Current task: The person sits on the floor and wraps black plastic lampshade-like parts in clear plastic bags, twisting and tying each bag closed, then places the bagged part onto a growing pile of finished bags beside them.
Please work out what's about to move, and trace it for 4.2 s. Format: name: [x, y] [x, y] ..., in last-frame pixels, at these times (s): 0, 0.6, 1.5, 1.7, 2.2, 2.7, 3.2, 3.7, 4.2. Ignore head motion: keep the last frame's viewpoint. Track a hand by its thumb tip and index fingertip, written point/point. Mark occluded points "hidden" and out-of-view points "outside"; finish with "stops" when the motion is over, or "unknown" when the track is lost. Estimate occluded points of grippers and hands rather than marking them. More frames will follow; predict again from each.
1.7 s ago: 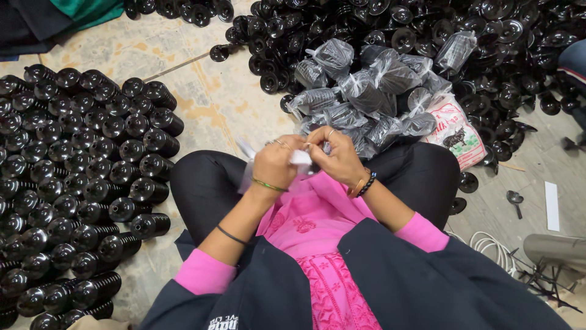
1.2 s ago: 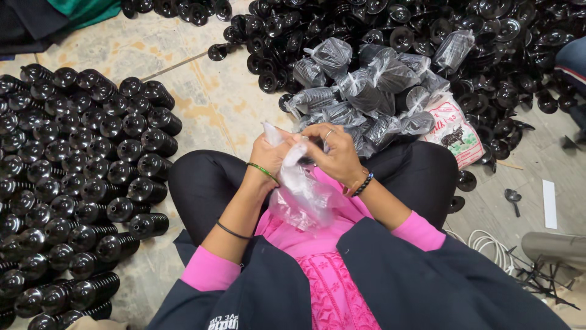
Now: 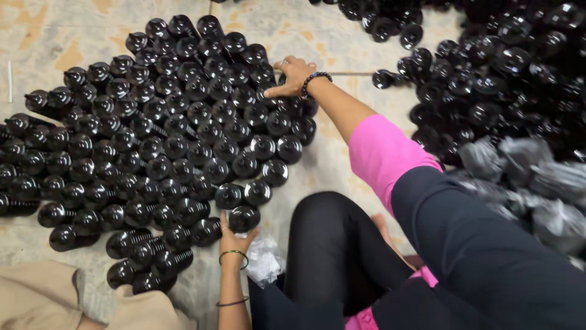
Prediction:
bunch of clear plastic bags: [263, 259] [270, 224] [292, 194] [291, 188] [285, 175] [275, 177] [321, 245] [342, 245] [361, 226]
cluster of black part stacks: [270, 156] [307, 146] [371, 175] [375, 177] [378, 179] [380, 173] stops
stack of black plastic parts: hidden hidden hidden hidden hidden [344, 172] [366, 189] [376, 192] [385, 195]
left hand: [259, 229]/[221, 212] [286, 199]/[256, 161] [314, 190]/[327, 145] [312, 184]/[321, 144] [294, 183]/[289, 163] [278, 148]/[276, 139] [348, 210]/[345, 203] [371, 220]/[361, 214] [364, 188]/[354, 187]
right hand: [266, 99]/[273, 69] [302, 114]/[302, 96] [378, 149]/[384, 145] [388, 148]/[398, 133] [359, 167]/[355, 157] [352, 153]/[348, 147] [369, 205]/[383, 190] [404, 160]/[410, 133] [388, 202]/[395, 186]

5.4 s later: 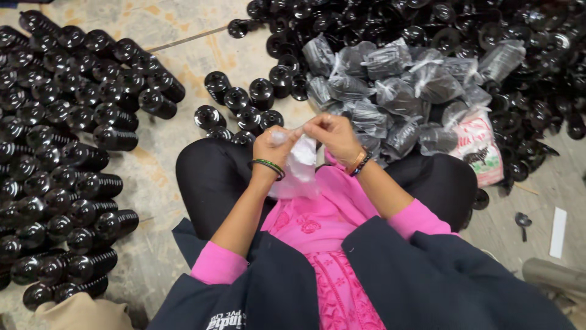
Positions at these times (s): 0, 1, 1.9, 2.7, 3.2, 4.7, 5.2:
bunch of clear plastic bags: [297, 163] [277, 203] [302, 163] [274, 168] [301, 189] [310, 173] [310, 193]
stack of black plastic parts: hidden [310, 137] [309, 126] [318, 128] [332, 153] [328, 176] [331, 169]
clear plastic bag: [302, 142] [314, 182] [302, 127] [317, 133] [328, 148] [323, 167] [326, 159]
left hand: [298, 132]/[292, 137] [290, 160]/[294, 160] [291, 121]/[291, 124] [295, 137]/[286, 132] [327, 155]/[322, 152] [314, 163]/[313, 160] [314, 150]/[313, 150]
right hand: [307, 129]/[304, 129] [318, 165]/[322, 167] [312, 133]/[308, 129] [352, 135]/[354, 135] [334, 136]/[336, 136] [323, 159]/[327, 161] [329, 156]/[331, 143]

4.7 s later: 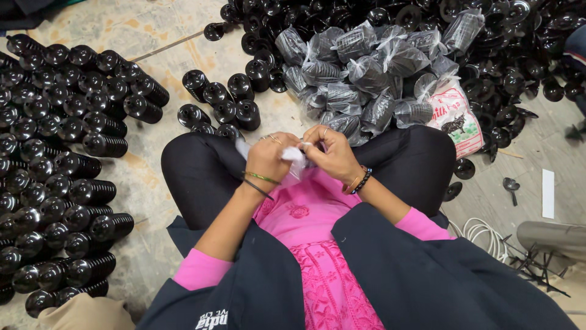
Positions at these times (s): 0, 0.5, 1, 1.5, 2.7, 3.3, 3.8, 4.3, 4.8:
bunch of clear plastic bags: [292, 160] [295, 180] [279, 170] [297, 163] [293, 181] [283, 162] [289, 152] [271, 174] [270, 169]
stack of black plastic parts: [309, 160] [311, 152] [300, 146] [312, 161] [311, 155] [281, 130] [292, 133] [464, 95] [464, 95]
clear plastic bag: [306, 154] [307, 145] [300, 142] [311, 157] [309, 151] [281, 129] [293, 129] [463, 92] [463, 92]
stack of black plastic parts: [257, 74] [257, 74] [257, 74] [257, 74] [257, 74] [257, 74] [257, 74] [257, 74] [282, 117]
left hand: [295, 150]/[294, 146] [294, 138]/[294, 138] [281, 135]/[278, 142] [305, 139]/[293, 139] [296, 137]/[287, 141] [273, 124]/[270, 127] [285, 125]/[279, 130] [250, 138]/[262, 144] [256, 143]/[258, 145]
right hand: [305, 146]/[308, 148] [308, 140]/[308, 127] [317, 128]/[322, 128] [312, 133]/[309, 131] [308, 141]/[311, 138] [330, 106]/[333, 106] [308, 121]/[312, 118] [324, 50]/[331, 35] [281, 124]/[276, 112]

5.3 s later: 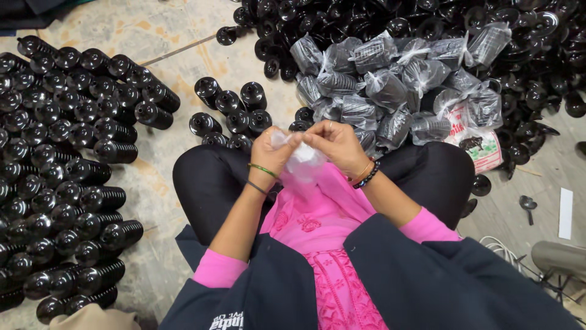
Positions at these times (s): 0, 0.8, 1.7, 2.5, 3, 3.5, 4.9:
bunch of clear plastic bags: [300, 160] [283, 216] [295, 164] [292, 169] [288, 183] [305, 179] [306, 163]
stack of black plastic parts: [299, 129] [299, 129] [299, 129] [295, 141] [299, 147] [310, 146] [327, 181]
clear plastic bag: [304, 148] [317, 198] [298, 144] [294, 148] [296, 152] [304, 138] [318, 164]
left hand: [299, 138]/[292, 138] [291, 173]/[294, 183] [283, 122]/[284, 125] [280, 134]/[274, 135] [279, 122]/[283, 126] [299, 120]/[306, 124] [307, 155]/[307, 148]
right hand: [308, 139]/[306, 136] [331, 160]/[327, 171] [307, 121]/[312, 130] [304, 137]/[305, 144] [316, 122]/[316, 121] [322, 148]/[322, 143] [319, 146]/[322, 148]

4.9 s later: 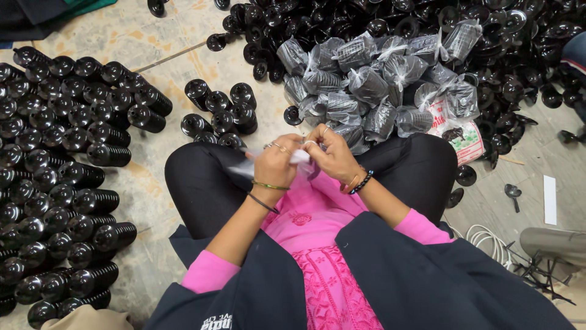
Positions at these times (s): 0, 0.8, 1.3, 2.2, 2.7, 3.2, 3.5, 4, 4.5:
bunch of clear plastic bags: [295, 160] [303, 173] [287, 180] [298, 162] [292, 180] [302, 172] [301, 183] [284, 174] [273, 191]
stack of black plastic parts: [309, 167] [294, 134] [300, 152] [312, 159] [310, 152] [311, 160] [313, 163] [354, 110] [387, 53]
clear plastic bag: [307, 161] [295, 132] [298, 145] [311, 156] [308, 150] [309, 155] [308, 151] [356, 107] [387, 50]
left hand: [295, 153]/[296, 146] [297, 138]/[293, 138] [290, 139]/[291, 137] [301, 148]/[297, 144] [299, 149]/[294, 148] [303, 156]/[299, 151] [296, 143]/[294, 143] [275, 136]/[274, 141] [260, 167]/[262, 169]
right hand: [308, 144]/[310, 146] [307, 142]/[311, 138] [315, 153]/[309, 146] [312, 149]/[308, 140] [309, 159]/[309, 154] [313, 152]/[314, 148] [309, 151]/[308, 144] [382, 74]/[385, 77] [244, 127]/[239, 113]

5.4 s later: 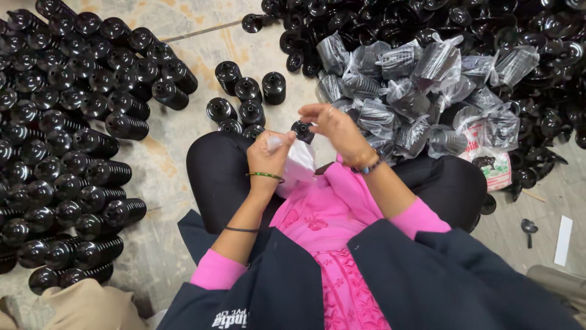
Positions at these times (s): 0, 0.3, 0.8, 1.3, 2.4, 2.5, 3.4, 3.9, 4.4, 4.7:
bunch of clear plastic bags: [296, 163] [305, 158] [287, 207] [285, 186] [283, 164] [276, 165] [318, 180] [308, 182] [316, 184] [317, 185]
stack of black plastic parts: [303, 131] [303, 131] [303, 131] [303, 131] [320, 159] [320, 152] [338, 171] [333, 169] [335, 163] [324, 143]
clear plastic bag: hidden [308, 143] [312, 174] [303, 156] [319, 155] [322, 146] [334, 160] [330, 161] [331, 155] [322, 143]
left hand: [292, 135]/[286, 144] [298, 131]/[290, 135] [287, 158]/[295, 164] [294, 142]/[294, 143] [299, 137]/[302, 138] [300, 146]/[296, 140] [331, 150]/[319, 148] [325, 150]/[317, 149] [327, 152]/[322, 150] [324, 149]/[317, 146]
right hand: [317, 122]/[308, 116] [314, 129]/[311, 131] [326, 141]/[321, 151] [318, 139]/[320, 144] [343, 135]/[342, 137] [354, 139]/[358, 141] [331, 161]/[326, 150] [332, 158]/[335, 160] [332, 156]/[333, 149] [334, 153]/[333, 146]

